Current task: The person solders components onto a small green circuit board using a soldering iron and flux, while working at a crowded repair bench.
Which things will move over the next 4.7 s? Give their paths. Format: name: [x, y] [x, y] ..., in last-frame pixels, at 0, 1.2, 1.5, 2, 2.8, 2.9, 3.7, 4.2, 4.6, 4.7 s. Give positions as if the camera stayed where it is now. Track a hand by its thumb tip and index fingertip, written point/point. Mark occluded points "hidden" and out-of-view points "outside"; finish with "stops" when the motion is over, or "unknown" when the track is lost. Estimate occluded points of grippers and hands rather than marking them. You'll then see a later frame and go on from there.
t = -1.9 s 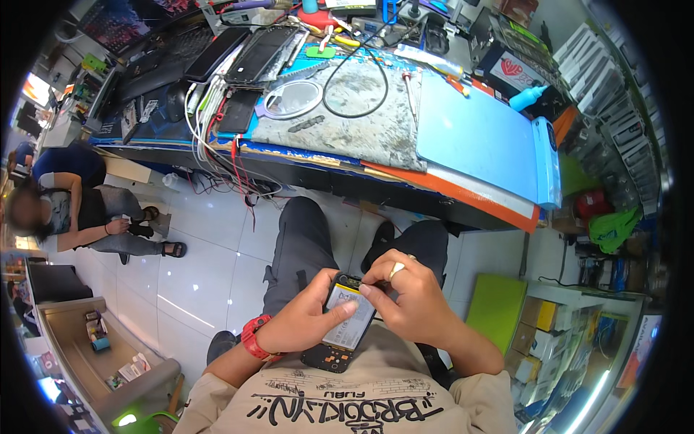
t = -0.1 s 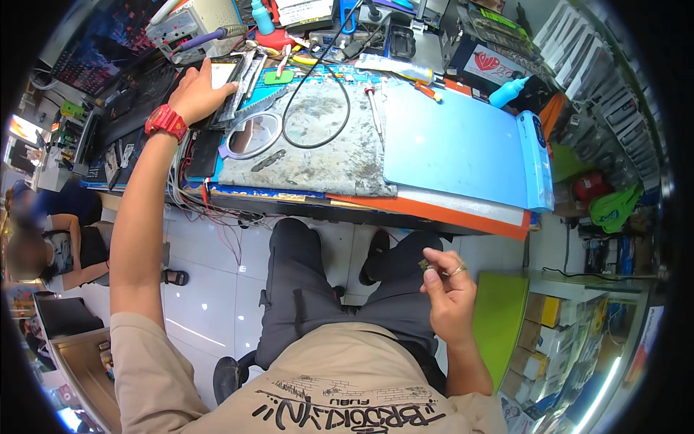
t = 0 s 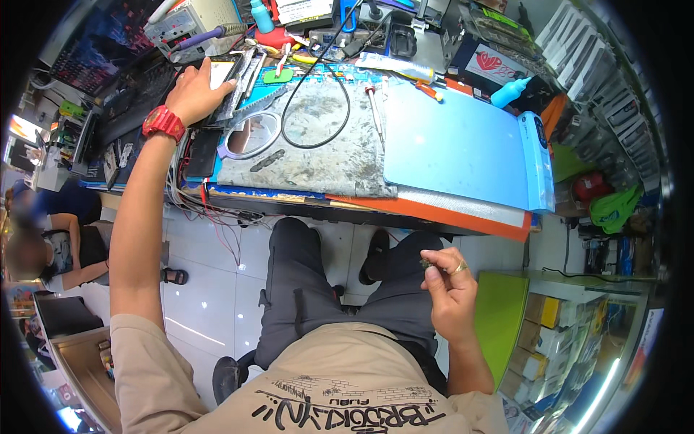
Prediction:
opened smartphone with exposed battery: [220, 77] [207, 91] stops
small green circuit board: [426, 265] [356, 186] stops
left hand: [232, 83]/[204, 59] [339, 192]/[337, 176] [340, 193]/[339, 178] [341, 192]/[340, 177] [340, 191]/[340, 175] [339, 189]/[340, 175] [339, 182]/[336, 179] [334, 183]/[336, 173] stops
right hand: [426, 269]/[425, 256] [367, 188]/[366, 171] [366, 188]/[366, 172] [367, 189]/[368, 173] [367, 188]/[372, 178] [367, 185]/[372, 177] [368, 182]/[373, 182] [368, 189]/[369, 182] [366, 193]/[369, 181] [366, 195]/[369, 185]

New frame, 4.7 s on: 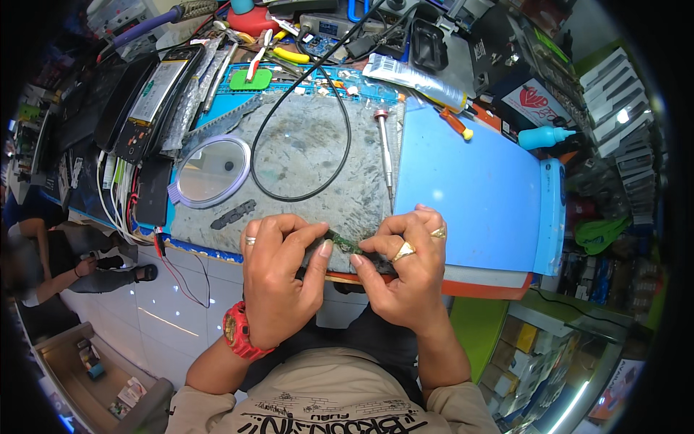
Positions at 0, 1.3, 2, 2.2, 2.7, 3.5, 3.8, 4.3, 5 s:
curved metal tweezers: hidden hidden [70, 165] [70, 165] [70, 165] [70, 165] [70, 165] [52, 161] [22, 154]
left hand: [323, 248]/[323, 227] [327, 244]/[332, 232] [334, 248]/[340, 236] [337, 247]/[341, 236] [336, 233]/[335, 216] [189, 305]/[177, 300] [86, 228]/[85, 226] [81, 149]/[78, 145] [28, 166]/[30, 169]
right hand: [359, 258]/[365, 248] [392, 232]/[397, 233] [404, 201]/[413, 198] [384, 186]/[392, 180] [443, 264]/[438, 276] [453, 269]/[463, 252] [441, 244]/[454, 227] [441, 246]/[446, 233] [411, 274]/[426, 264]

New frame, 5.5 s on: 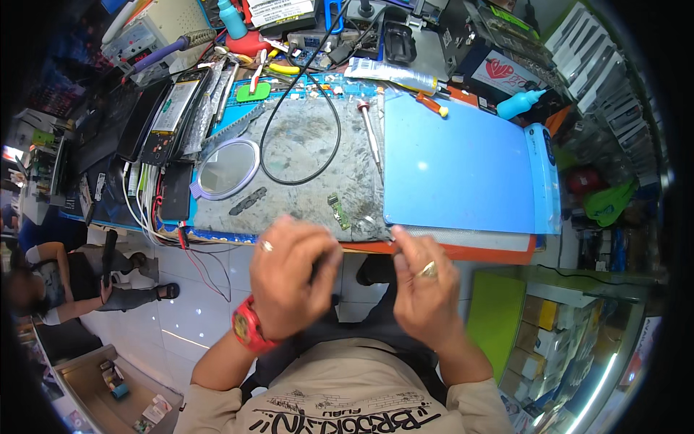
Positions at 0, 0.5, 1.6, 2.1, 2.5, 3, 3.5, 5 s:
left hand: [332, 251]/[330, 244] [328, 226]/[329, 217] stops
right hand: [386, 262]/[387, 232] [375, 232]/[384, 224] stops

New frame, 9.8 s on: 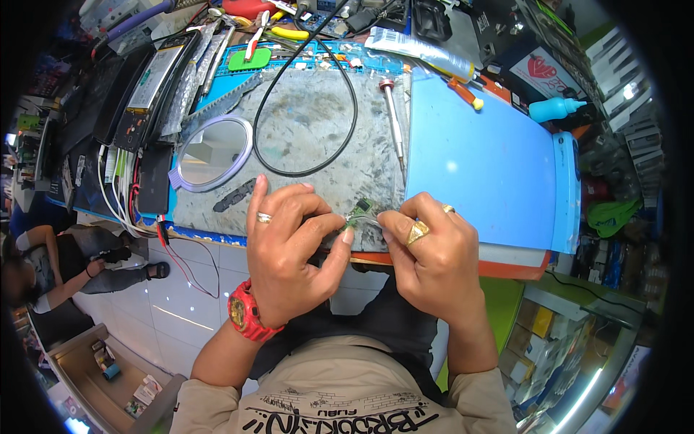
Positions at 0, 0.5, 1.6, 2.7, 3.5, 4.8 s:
small green circuit board: [357, 215] hidden [357, 213] [358, 200] [344, 210] hidden
curved metal tweezers: [375, 222] [379, 222] [379, 220] [400, 217] [388, 236] [378, 237]
right hand: [396, 235]/[386, 223] [390, 231]/[386, 221] [389, 231]/[385, 219] [399, 236]/[406, 214] [389, 248]/[380, 236] [382, 249]/[371, 237]

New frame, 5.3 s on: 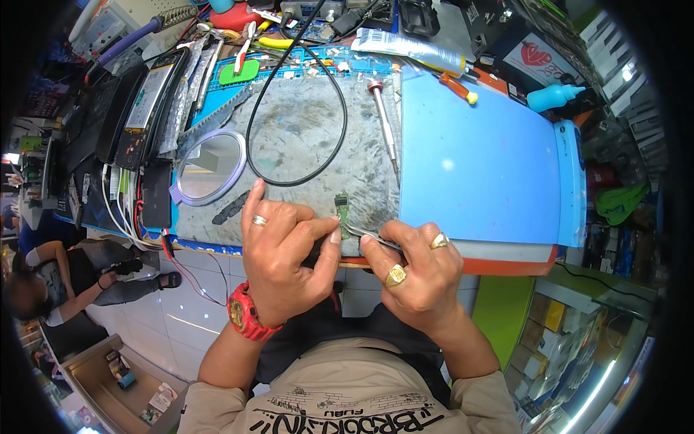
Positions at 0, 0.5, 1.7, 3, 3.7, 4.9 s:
curved metal tweezers: [376, 239] [376, 240] [472, 182] stops
left hand: [330, 233]/[332, 227] [332, 232]/[332, 226] [340, 225]/[336, 221] [347, 229]/[342, 226] [335, 14]/[322, 8] [379, 15]/[351, 5]
right hand: [379, 253]/[370, 240] [382, 257]/[367, 242] outside outside outside outside

